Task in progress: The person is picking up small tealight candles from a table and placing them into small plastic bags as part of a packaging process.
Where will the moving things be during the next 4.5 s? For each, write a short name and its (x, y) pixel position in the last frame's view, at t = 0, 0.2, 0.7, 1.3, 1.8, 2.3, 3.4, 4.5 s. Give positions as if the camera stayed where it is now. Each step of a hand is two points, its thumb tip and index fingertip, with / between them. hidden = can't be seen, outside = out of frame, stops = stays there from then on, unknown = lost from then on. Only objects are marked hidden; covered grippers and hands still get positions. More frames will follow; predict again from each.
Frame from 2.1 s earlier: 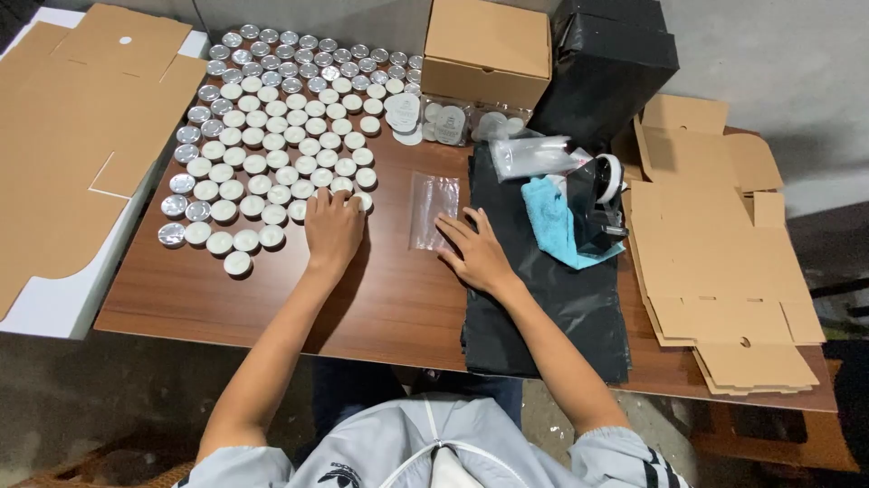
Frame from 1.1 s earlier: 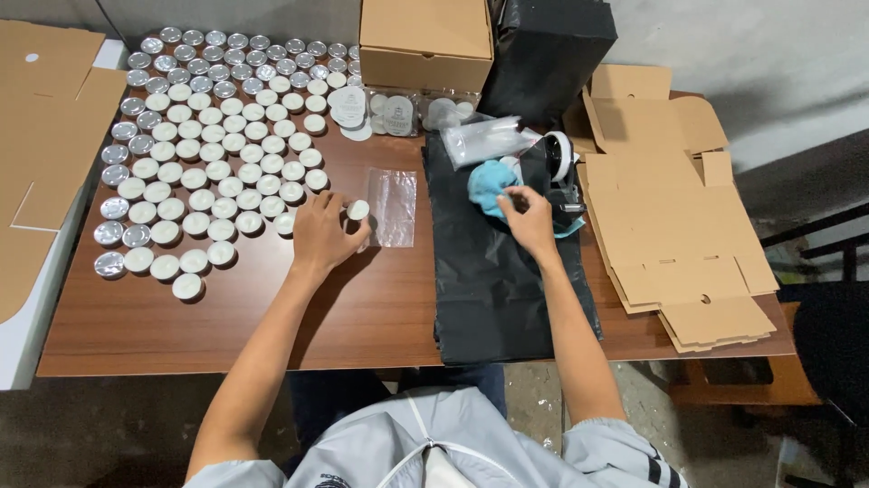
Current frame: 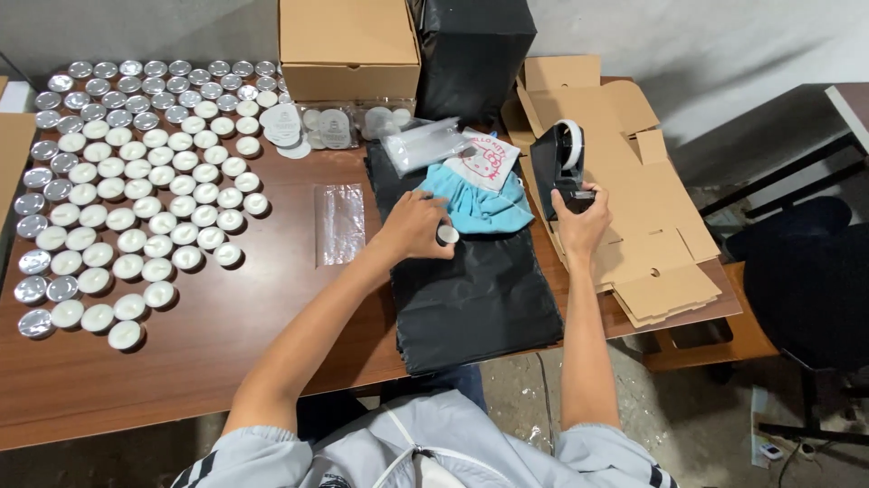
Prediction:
white tealight candle: (447, 235) (439, 230) (390, 228) (429, 247) (432, 243) (432, 255) (436, 252) (435, 237)
blue Hello Kitty towel: (478, 190) (478, 192) (458, 209) (458, 209) (443, 220) stops
left hand: (452, 251)/(443, 231) (444, 243)/(433, 224) (397, 243)/(387, 223) (428, 257)/(426, 235) (421, 272)/(401, 233) (421, 271)/(413, 232) (422, 270)/(412, 231) (331, 253)/(328, 247)
right hand: (554, 192)/(585, 188) (553, 197)/(582, 194) (443, 249)/(453, 207) (438, 247)/(439, 217) (427, 254)/(429, 232) (430, 263)/(430, 246) (434, 264)/(436, 243) (357, 265)/(349, 236)

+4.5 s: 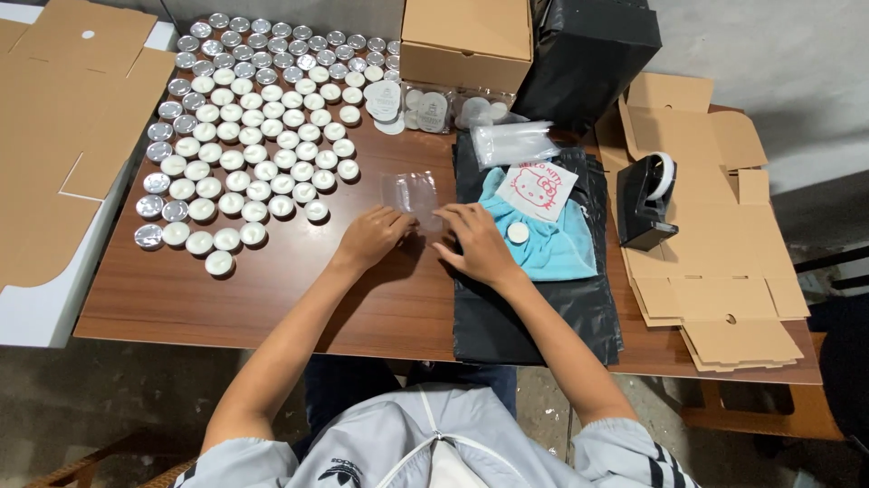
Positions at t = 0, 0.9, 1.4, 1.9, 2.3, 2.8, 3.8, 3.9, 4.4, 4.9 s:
white tealight candle: (517, 232) (517, 232) (473, 249) (426, 270) (434, 257) (431, 254) (427, 201) stops
small clear plastic bag: (413, 202) (423, 216) (433, 212) (431, 211) (433, 207) (423, 202) (417, 196) (418, 196) stops
left hand: (410, 228)/(408, 222) (411, 231)/(412, 217) (414, 229)/(412, 228) (410, 218)/(418, 217) (419, 227)/(423, 211) (412, 225)/(415, 219) (417, 228)/(416, 228) (418, 228)/(417, 229) (416, 236)/(416, 236) (416, 240)/(417, 239)
right hand: (435, 244)/(434, 214) (512, 246)/(528, 222) (470, 267)/(475, 243) (428, 283)/(430, 258) (435, 272)/(438, 247) (432, 267)/(437, 246) (435, 249)/(446, 249) (436, 246)/(445, 251) (428, 222)/(440, 218) (427, 224)/(437, 226)

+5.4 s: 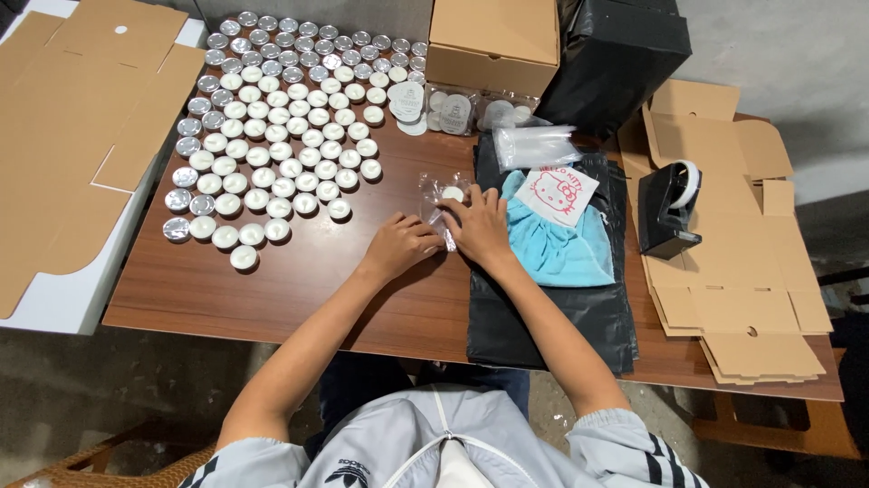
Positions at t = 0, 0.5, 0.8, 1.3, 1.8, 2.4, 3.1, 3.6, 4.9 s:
white tealight candle: (339, 209) (339, 209) (337, 208) (367, 224) (532, 246) (535, 249) (532, 249) (543, 244) (448, 238)
small clear plastic bag: (444, 207) (436, 196) (434, 192) (434, 192) (434, 192) (434, 192) (434, 192) (434, 192) (431, 200)
left hand: (437, 243)/(437, 244) (441, 246)/(442, 230) (335, 224)/(340, 210) (366, 237)/(358, 215) (520, 253)/(526, 222) (510, 259)/(515, 233) (510, 259)/(512, 231) (511, 260)/(513, 232) (405, 235)/(403, 226)
right hand: (443, 215)/(444, 206) (452, 225)/(444, 194) (521, 230)/(528, 202) (560, 244)/(572, 224) (519, 258)/(529, 237) (524, 261)/(529, 241) (523, 261)/(529, 238) (533, 254)/(538, 233) (441, 249)/(443, 223)

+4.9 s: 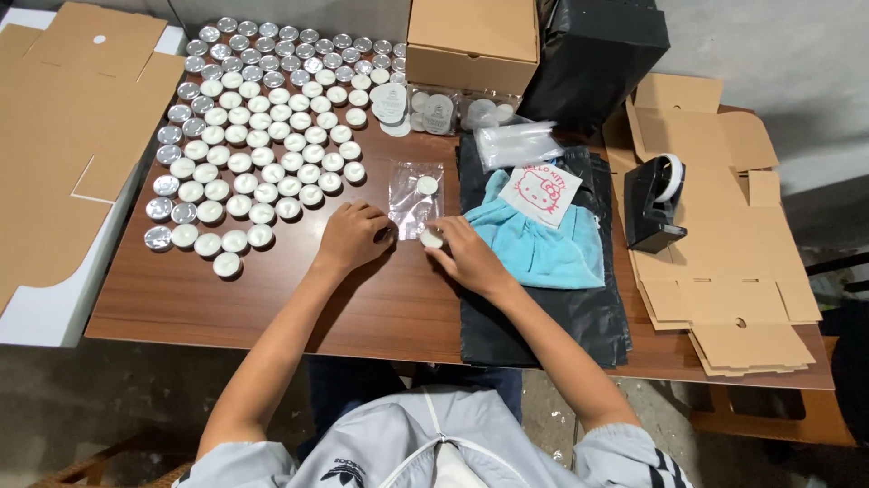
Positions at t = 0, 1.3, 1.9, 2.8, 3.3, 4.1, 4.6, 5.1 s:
white tealight candle: (432, 239) (427, 245) (427, 230) (420, 221) (407, 190) stops
left hand: (390, 236)/(388, 228) (395, 229)/(397, 226) (403, 227)/(400, 222) (407, 225)/(404, 219) (402, 230)/(402, 223) (397, 248)/(397, 241) (397, 243)/(395, 235) (359, 190)/(357, 171)
right hand: (426, 249)/(426, 224) (425, 255)/(423, 232) (421, 239)/(427, 228) (426, 229)/(432, 226) (424, 234)/(425, 225) (422, 207)/(434, 195) (418, 208)/(415, 197) (543, 229)/(541, 217)

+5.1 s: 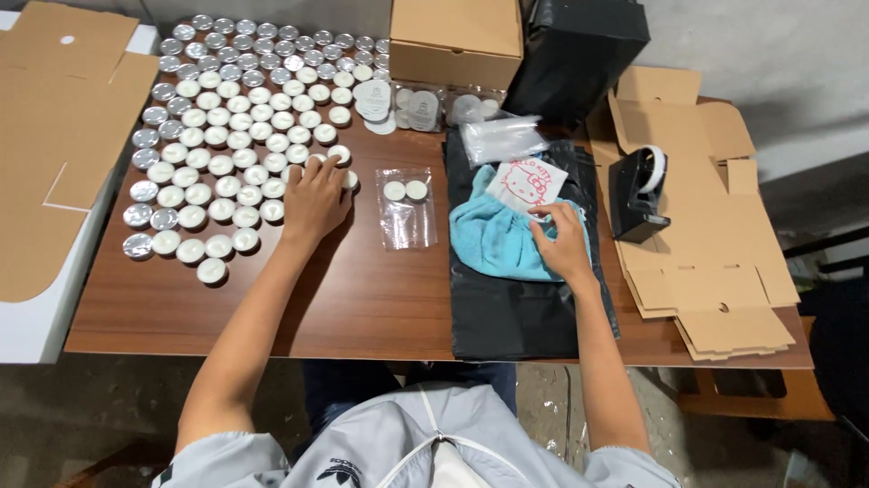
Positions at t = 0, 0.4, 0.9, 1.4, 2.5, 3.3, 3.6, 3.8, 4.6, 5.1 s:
white tealight candle: (349, 180) (362, 191) (515, 241) (507, 249) (515, 240) (515, 248) (512, 251) (513, 240) stops
left hand: (346, 191)/(343, 171) (360, 204)/(349, 179) (506, 255)/(501, 224) (499, 264)/(495, 231) (496, 269)/(496, 233) (496, 269)/(496, 233) (496, 270)/(495, 233) (496, 269)/(495, 233) (495, 270)/(494, 231) (523, 318)/(602, 284)
right hand: (531, 224)/(529, 212) (536, 227)/(537, 212) (512, 249)/(518, 225) (501, 254)/(508, 234) (511, 249)/(517, 230) (510, 259)/(517, 236) (505, 261)/(514, 242) (510, 251)/(518, 232) (513, 252)/(522, 230) (509, 252)/(514, 232)

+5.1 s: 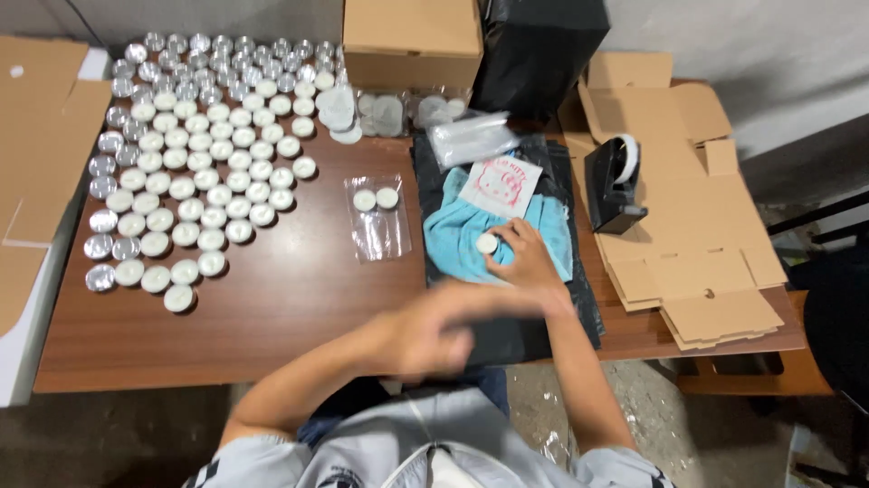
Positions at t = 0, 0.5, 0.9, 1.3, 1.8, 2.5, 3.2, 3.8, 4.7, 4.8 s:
white tealight candle: (486, 244) (487, 244) (489, 245) (485, 256) (494, 244) (488, 252) (490, 246) (494, 237) (382, 249) (382, 248)
left hand: (467, 349)/(558, 301) (429, 396)/(540, 341) (397, 467)/(530, 394) outside/(539, 463) (466, 297)/(471, 255) (468, 294)/(470, 262) (468, 292)/(470, 263) (453, 274)/(455, 249) (374, 247)/(368, 245) (375, 247)/(368, 246)
right hand: (485, 256)/(489, 236) (484, 255)/(487, 235) (485, 255)/(489, 235) (480, 264)/(485, 245) (484, 250)/(497, 234) (483, 269)/(486, 241) (485, 258)/(490, 237) (486, 246)/(492, 224) (382, 266)/(381, 259) (383, 265)/(382, 258)

